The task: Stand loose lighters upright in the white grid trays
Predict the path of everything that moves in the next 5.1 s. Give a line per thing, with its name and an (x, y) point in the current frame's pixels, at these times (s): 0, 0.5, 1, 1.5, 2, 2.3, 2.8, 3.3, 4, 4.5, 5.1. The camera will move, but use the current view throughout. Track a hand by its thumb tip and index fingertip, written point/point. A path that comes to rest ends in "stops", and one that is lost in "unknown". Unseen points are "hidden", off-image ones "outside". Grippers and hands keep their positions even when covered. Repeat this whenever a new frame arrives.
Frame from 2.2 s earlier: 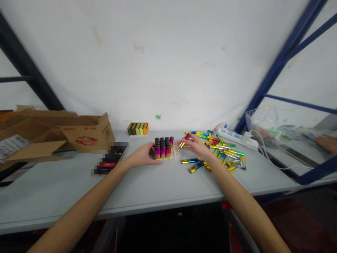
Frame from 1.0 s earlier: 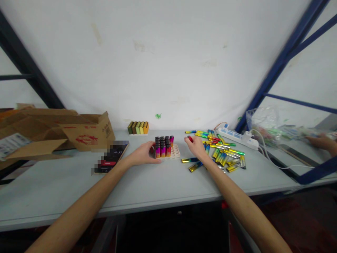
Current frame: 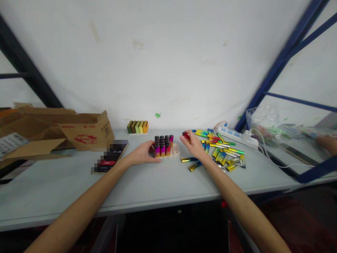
red and gold lighter: (187, 137) (178, 143) (172, 144) hidden hidden hidden hidden hidden hidden hidden hidden
red and gold lighter: hidden hidden hidden hidden (210, 137) (209, 136) (188, 136) (191, 139) (190, 140) (179, 144) (173, 146)
right hand: (181, 137)/(183, 139) (176, 140)/(177, 142) (171, 143)/(172, 142) (188, 139)/(188, 139) (207, 139)/(213, 140) (203, 136)/(206, 131) (187, 134)/(186, 135) (183, 135)/(189, 144) (183, 137)/(188, 145) (177, 141)/(177, 143) (172, 146)/(172, 145)

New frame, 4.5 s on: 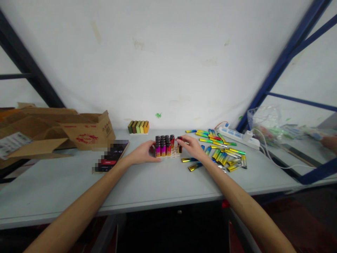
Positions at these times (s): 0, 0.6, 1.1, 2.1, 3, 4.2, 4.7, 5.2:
red and gold lighter: (180, 144) (174, 146) (173, 145) hidden hidden hidden hidden hidden
red and gold lighter: hidden hidden hidden hidden (217, 137) (191, 138) (190, 140) (187, 137)
right hand: (178, 141)/(177, 143) (172, 146)/(173, 145) (172, 145)/(176, 143) (195, 134)/(195, 134) (214, 138)/(213, 137) (183, 134)/(187, 142) (183, 138)/(188, 145) (181, 136)/(182, 138)

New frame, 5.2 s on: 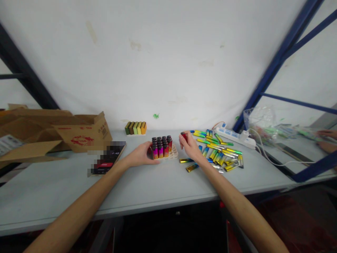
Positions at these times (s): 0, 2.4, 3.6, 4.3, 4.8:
blue and gold lighter: (193, 167) (193, 167) (190, 138) stops
right hand: (179, 136)/(179, 139) (240, 166)/(237, 158) (190, 134)/(189, 133) (180, 134)/(186, 143) (182, 135)/(186, 144)

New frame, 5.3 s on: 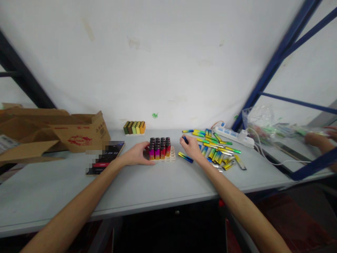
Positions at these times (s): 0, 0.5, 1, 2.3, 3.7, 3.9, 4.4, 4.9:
blue and gold lighter: (186, 141) (176, 144) (172, 150) (170, 151) stops
blue and gold lighter: (185, 157) (185, 157) (185, 157) (184, 150) (190, 141) (190, 141) (181, 138) (174, 143)
right hand: (180, 139)/(184, 145) (174, 140)/(173, 142) (170, 150)/(175, 146) (185, 154)/(186, 151) (185, 139)/(191, 145) (184, 139)/(190, 146) (180, 138)/(179, 137) (173, 143)/(173, 141)

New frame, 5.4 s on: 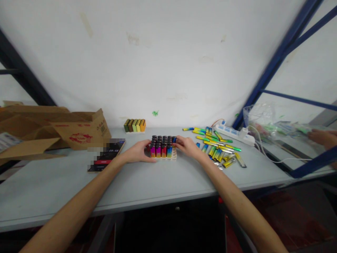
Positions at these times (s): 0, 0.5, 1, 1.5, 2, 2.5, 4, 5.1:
blue and gold lighter: hidden (202, 134) (191, 138) (191, 137) (190, 136) (179, 141) (176, 142) (175, 142)
right hand: (174, 145)/(174, 145) (197, 136)/(198, 137) (186, 139)/(188, 141) (183, 133)/(192, 142) (183, 134)/(187, 140) (177, 139)/(179, 143) (174, 143)/(175, 142) (205, 144)/(208, 144)

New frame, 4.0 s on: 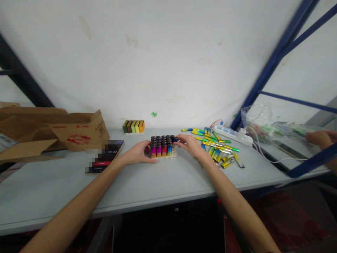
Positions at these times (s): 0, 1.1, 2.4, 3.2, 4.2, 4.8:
blue and gold lighter: hidden (202, 139) (192, 134) (185, 136) (173, 146) (174, 146)
right hand: (173, 144)/(174, 143) (203, 144)/(206, 145) (189, 131)/(195, 142) (182, 138)/(182, 137) (173, 145)/(174, 146) (197, 133)/(194, 132)

